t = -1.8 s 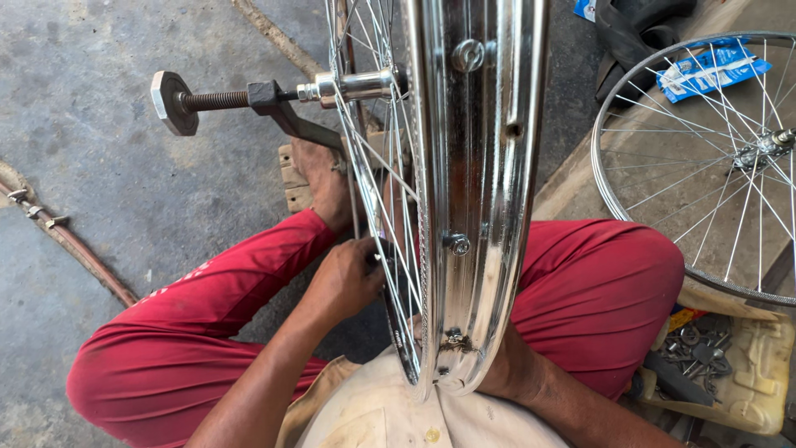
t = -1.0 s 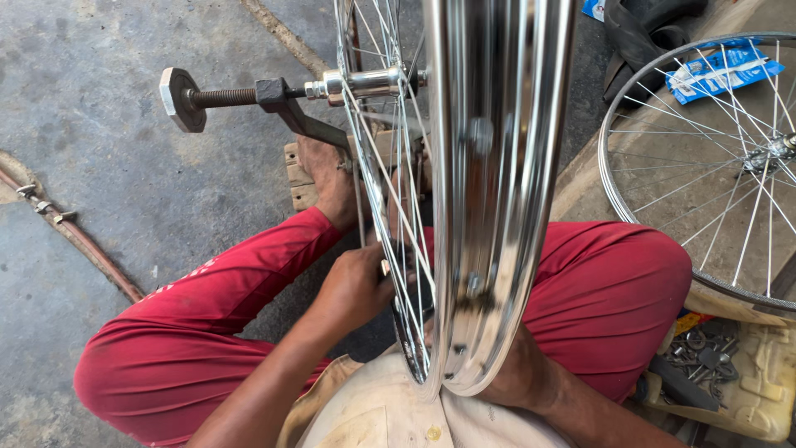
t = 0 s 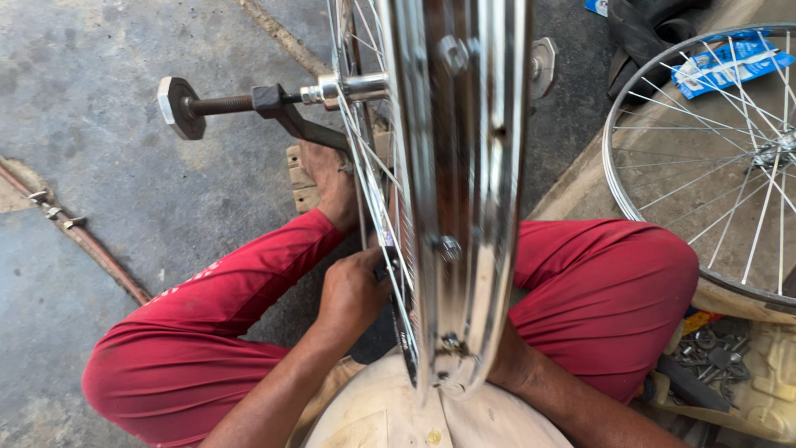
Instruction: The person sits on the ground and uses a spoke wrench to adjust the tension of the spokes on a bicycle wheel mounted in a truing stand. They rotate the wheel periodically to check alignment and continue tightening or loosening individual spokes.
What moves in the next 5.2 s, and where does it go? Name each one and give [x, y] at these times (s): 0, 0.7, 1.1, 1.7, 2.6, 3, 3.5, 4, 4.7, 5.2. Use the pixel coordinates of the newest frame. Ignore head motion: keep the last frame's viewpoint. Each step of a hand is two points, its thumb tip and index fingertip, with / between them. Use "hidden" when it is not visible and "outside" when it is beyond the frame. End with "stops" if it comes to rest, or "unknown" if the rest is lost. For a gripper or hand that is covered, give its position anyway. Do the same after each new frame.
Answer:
chrome spoked bicycle wheel: [430, 189] [456, 186] [470, 185] [462, 186] [446, 187] [451, 186] [448, 185] [450, 187] [451, 190] [444, 188]
small metal spoke wrench: [395, 288] [386, 262] [386, 265] hidden hidden [377, 248] [388, 279] [401, 315] [404, 325] [390, 280]
left hand: [391, 282]/[389, 257] [390, 273]/[383, 252] [389, 278]/[382, 255] [395, 277]/[384, 257] [393, 275]/[410, 262] [370, 249]/[366, 238] [388, 263]/[393, 248] [398, 317]/[421, 311] [402, 334]/[415, 328] [399, 294]/[409, 289]
right hand: [437, 359]/[433, 326] [444, 355]/[436, 327] [446, 365]/[432, 333] [443, 359]/[434, 331] [437, 353]/[437, 336] [435, 351]/[425, 324] [437, 358]/[429, 328] [443, 406]/[446, 368] [453, 426]/[452, 379] [434, 356]/[431, 335]

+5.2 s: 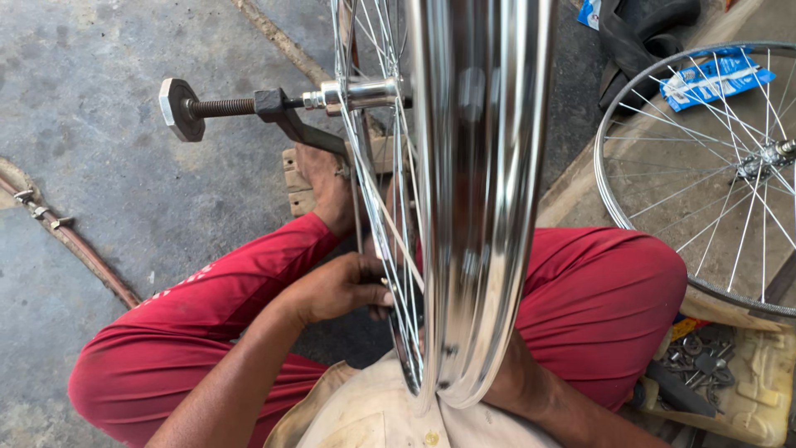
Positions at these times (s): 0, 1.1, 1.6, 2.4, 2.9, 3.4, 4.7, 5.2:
chrome spoked bicycle wheel: [440, 194] [433, 190] [441, 192] [461, 194] [448, 196] [443, 194] [456, 197] [450, 199]
small metal spoke wrench: [384, 285] [371, 241] [381, 268] [390, 297] [398, 318] [385, 282] [326, 286] [331, 288]
left hand: [394, 299]/[404, 293] [374, 249]/[367, 225] [381, 278]/[378, 256] [399, 310]/[399, 307] [399, 337]/[408, 332] [391, 294]/[386, 278] [333, 290]/[332, 272] [339, 293]/[336, 274]
right hand: [429, 361]/[426, 340] [433, 384]/[431, 360] [433, 364]/[420, 329] [435, 380]/[433, 351] [443, 422]/[440, 378] [435, 365]/[427, 343] [438, 390]/[437, 358] [433, 382]/[434, 352]

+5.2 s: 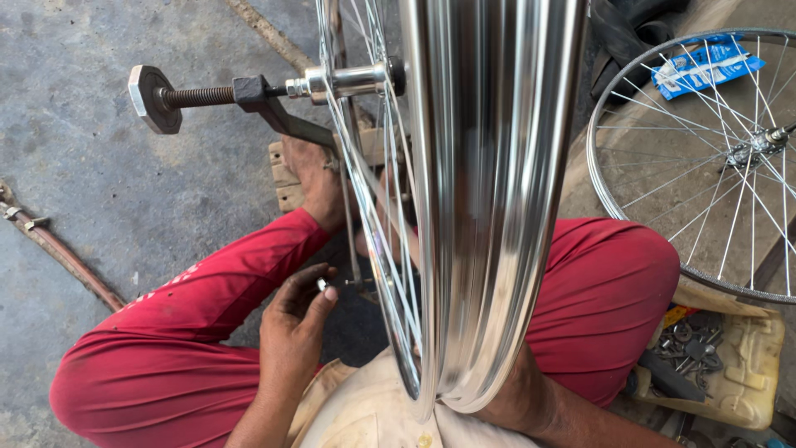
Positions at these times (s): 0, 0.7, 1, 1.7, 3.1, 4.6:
chrome spoked bicycle wheel: [443, 192] [436, 189] [441, 188] [435, 188] [430, 102] [428, 180]
small metal spoke wrench: [322, 285] [325, 284] [340, 285] [376, 270] hidden [377, 274]
left hand: [331, 290]/[327, 271] [333, 290]/[328, 269] [345, 294]/[340, 270] [378, 283]/[373, 261] [386, 272]/[396, 251] [380, 288]/[395, 270]
right hand: [429, 379]/[429, 349] [431, 369]/[426, 344] [431, 367]/[421, 340] [436, 376]/[428, 350] [412, 318]/[416, 308] [422, 389]/[430, 368]

